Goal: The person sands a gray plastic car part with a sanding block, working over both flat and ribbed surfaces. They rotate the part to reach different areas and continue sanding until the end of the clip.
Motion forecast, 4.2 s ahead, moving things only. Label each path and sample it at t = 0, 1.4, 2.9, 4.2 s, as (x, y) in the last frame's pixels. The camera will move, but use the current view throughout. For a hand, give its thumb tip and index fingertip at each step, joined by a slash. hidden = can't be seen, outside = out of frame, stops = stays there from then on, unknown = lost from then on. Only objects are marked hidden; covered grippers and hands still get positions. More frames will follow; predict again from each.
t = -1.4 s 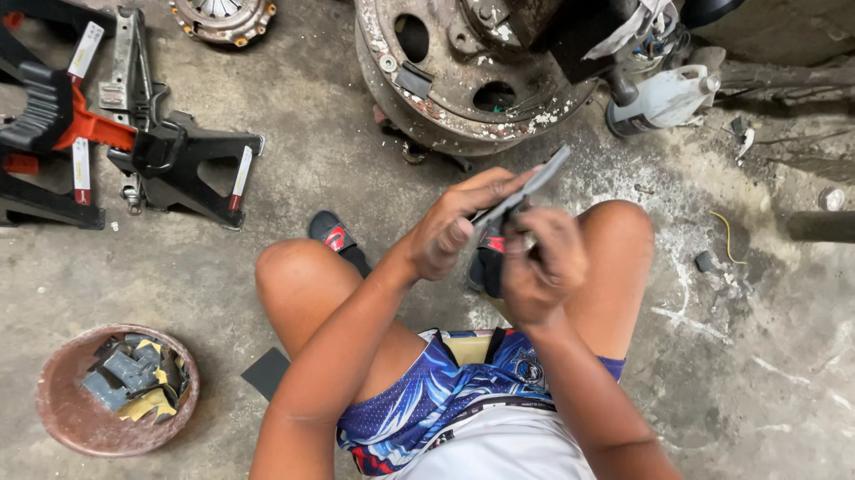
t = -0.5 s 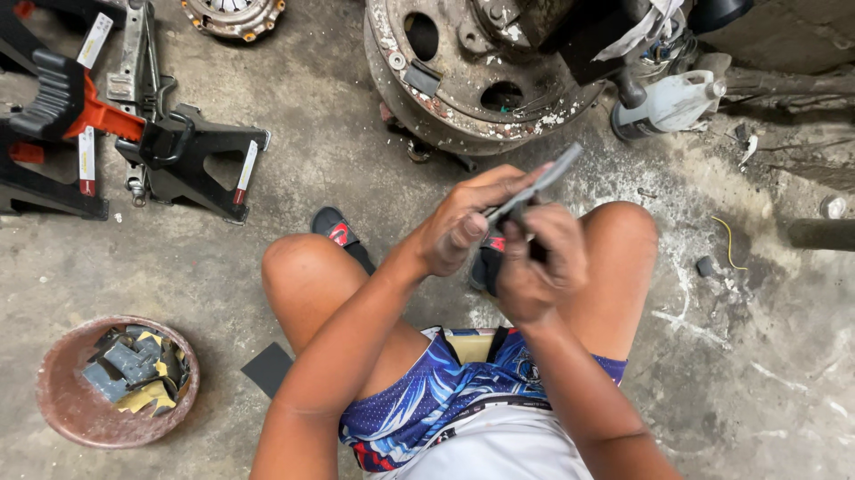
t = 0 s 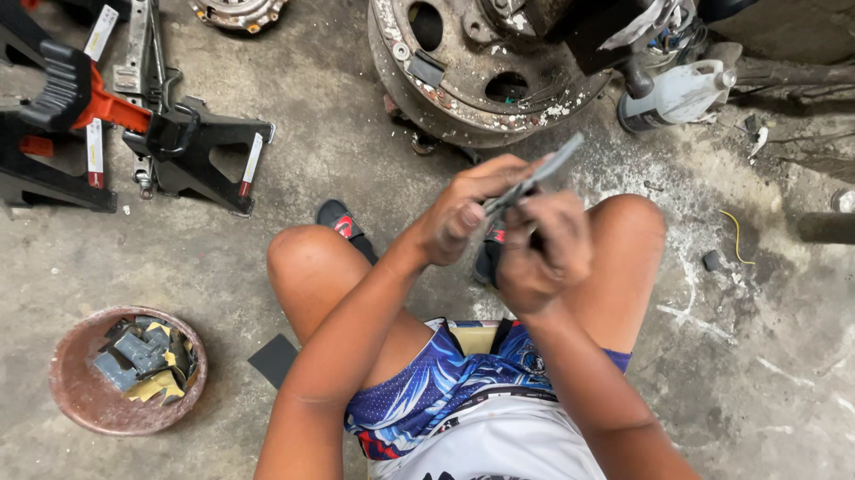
gray ribbed plastic car cover: (528, 184) (518, 172) (445, 180) (471, 187)
folded gray and yellow sandpaper block: (526, 221) (517, 200) (533, 248) (502, 244)
left hand: (462, 214)/(540, 165) (462, 209)/(526, 159) (329, 121)/(454, 98) (398, 134)/(510, 133)
right hand: (515, 209)/(522, 207) (505, 191)/(519, 186) (547, 256)/(542, 234) (495, 255)/(502, 226)

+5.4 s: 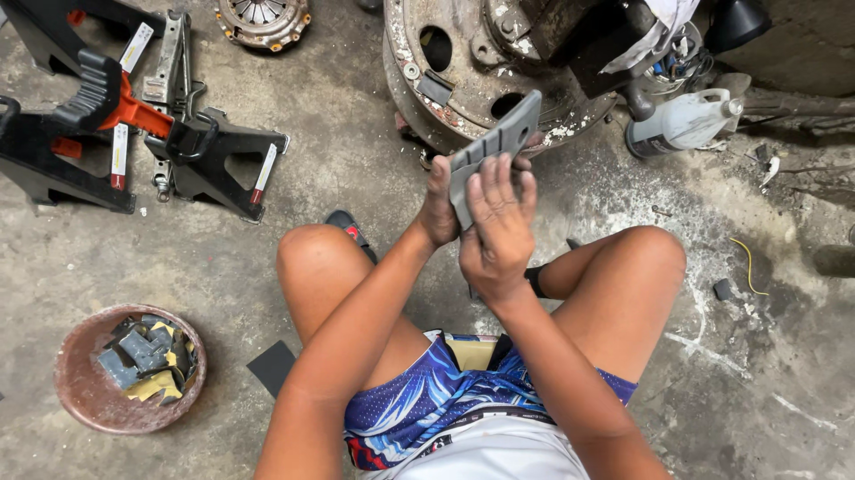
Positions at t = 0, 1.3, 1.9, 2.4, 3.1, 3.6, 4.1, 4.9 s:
gray ribbed plastic car cover: (484, 163) (477, 176) (391, 246) (214, 177) (227, 90) (234, 97) (349, 106) (449, 92)
folded gray and yellow sandpaper block: (473, 197) (458, 226) (461, 114) (371, 80) (320, 60) (311, 93) (449, 191) (473, 98)
left hand: (428, 156)/(520, 142) (473, 283)/(426, 134) (394, 338)/(340, 165) (161, 214)/(142, 102) (243, 85)/(185, 97) (263, 92)/(200, 101) (394, 151)/(337, 73) (473, 125)/(470, 14)
right hand: (500, 197)/(488, 157) (492, 218)/(466, 201) (487, 248)/(459, 221) (471, 193)/(462, 193) (329, 100)/(330, 83) (305, 92)/(310, 92) (444, 191)/(442, 176) (478, 103)/(459, 77)

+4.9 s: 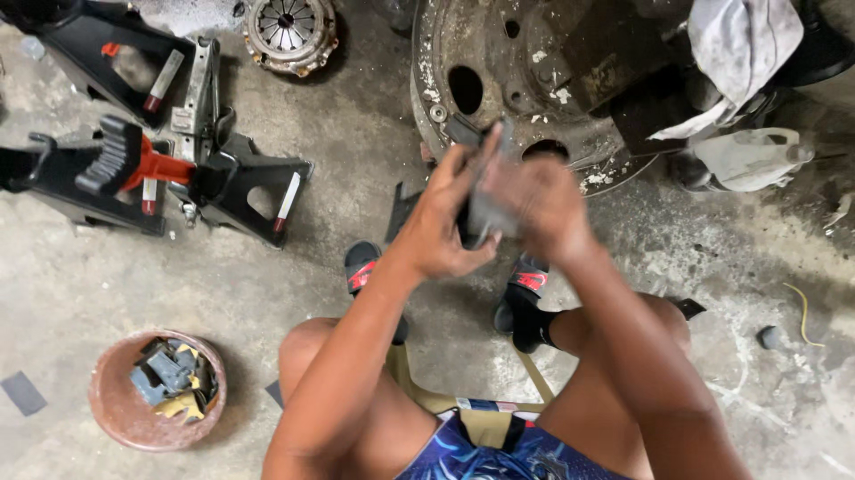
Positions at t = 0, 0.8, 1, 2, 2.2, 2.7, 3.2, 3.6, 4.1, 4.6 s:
gray ribbed plastic car cover: (470, 207) (541, 197) (546, 188) (529, 184) (527, 189) (524, 211) (533, 192) (503, 185) (515, 191) (532, 181)
folded gray and yellow sandpaper block: (497, 211) (642, 161) (634, 160) (597, 152) (587, 153) (568, 161) (656, 101) (535, 129) (536, 153) (554, 137)
left hand: (495, 239)/(498, 130) (563, 247)/(547, 114) (568, 236)/(550, 111) (548, 219)/(551, 92) (543, 227)/(552, 100) (543, 243)/(555, 122) (539, 247)/(541, 140) (501, 246)/(513, 127) (536, 265)/(490, 105) (547, 258)/(514, 100)
right hand: (504, 202)/(483, 185) (628, 172)/(624, 162) (597, 180)/(613, 155) (570, 163)/(575, 149) (574, 164)/(576, 150) (560, 176)/(549, 171) (656, 114)/(679, 72) (507, 178)/(526, 141) (537, 183)/(529, 163) (554, 166)/(540, 149)

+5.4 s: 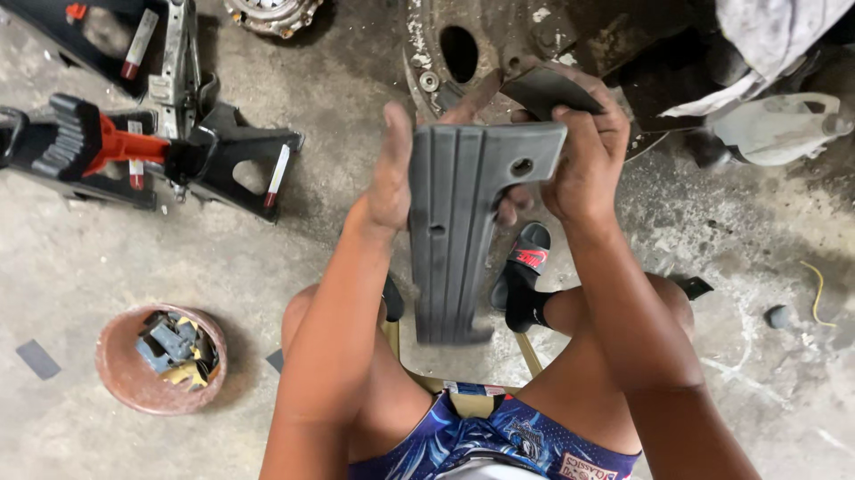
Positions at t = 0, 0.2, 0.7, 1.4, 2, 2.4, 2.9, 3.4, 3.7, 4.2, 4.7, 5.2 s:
gray ribbed plastic car cover: (457, 220) (449, 204) (457, 195) (400, 123) (323, 163) outside outside (492, 447) (474, 465) (474, 465) (474, 465) (465, 427)
folded gray and yellow sandpaper block: (550, 91) (569, 83) (470, 130) (441, 129) (566, 245) (699, 369) outside (698, 457) outside outside outside (609, 425)
left hand: (382, 107)/(501, 72) (374, 110)/(487, 60) (386, 91)/(485, 62) (336, 133)/(329, 40) (15, 264)/outside outside outside/(314, 473) (326, 450)/(320, 416) outside outside outside (393, 473)/(352, 435)
right hand: (564, 111)/(552, 77) (576, 105)/(569, 68) (480, 150)/(465, 97) (436, 198)/(443, 126) (555, 152)/(548, 151) (762, 377)/(722, 348) outside (723, 476)/(723, 460) outside outside outside (597, 429)/(615, 404)

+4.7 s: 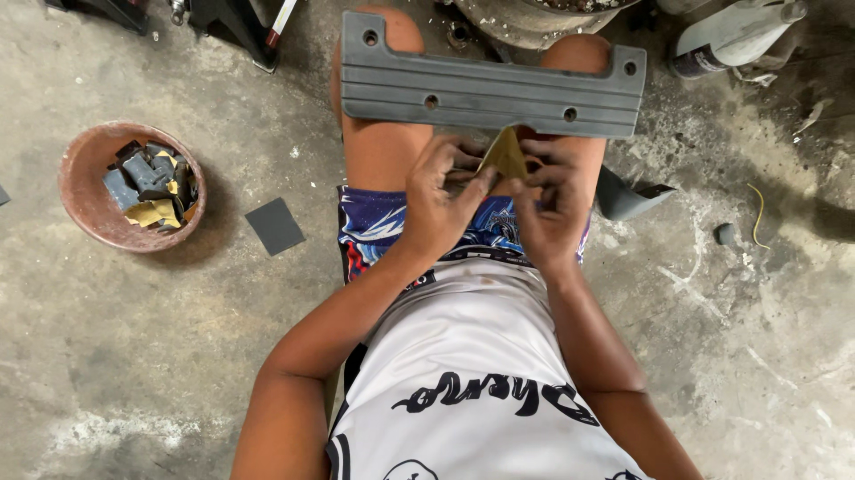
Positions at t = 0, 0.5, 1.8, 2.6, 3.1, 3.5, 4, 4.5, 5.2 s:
folded gray and yellow sandpaper block: (502, 157) (614, 100) hidden (573, 74) (521, 86) (481, 95) (373, 95) (526, 103) (414, 107)
left hand: (489, 175)/(483, 166) (419, 115)/(389, 52) (373, 89)/(382, 65) (360, 85)/(359, 63) (359, 85)/(360, 63) (364, 84)/(365, 59) (339, 61)/(361, 57) (333, 70)/(367, 66) (376, 92)/(367, 63)
right hand: (519, 181)/(536, 176) (602, 108)/(622, 74) (569, 105)/(627, 61) (530, 84)/(541, 59) (576, 104)/(607, 73) (435, 152)/(468, 85) (351, 150)/(372, 79) (487, 142)/(513, 92) (422, 147)/(417, 102)

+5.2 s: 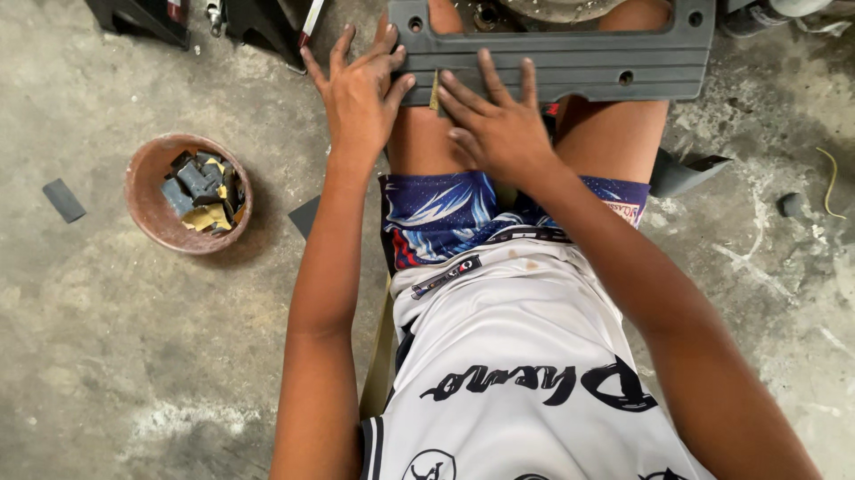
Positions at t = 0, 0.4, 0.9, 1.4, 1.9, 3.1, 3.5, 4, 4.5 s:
gray ribbed plastic car cover: (550, 64) (533, 67) (545, 67) (551, 71) (547, 78) (550, 58) (569, 64) (559, 74) (545, 69)
folded gray and yellow sandpaper block: (452, 93) (551, 50) (391, 81) (399, 74) (403, 72) (418, 49) (432, 63) outside (551, 82)
left hand: (413, 82)/(403, 53) (405, 85)/(352, 35) (448, 133)/(422, 77) (477, 136)/(425, 60) (475, 119)/(422, 55) (484, 108)/(438, 45) (492, 130)/(455, 59) outside (544, 85)/(530, 63)
right hand: (461, 133)/(453, 87) (503, 90)/(540, 32) (515, 39)/(500, 8) (544, 49)/(549, 17) (543, 50)/(545, 21) (567, 41)/(552, 35) (585, 44)/(565, 41) (597, 52)/(579, 41) (582, 85)/(592, 59)

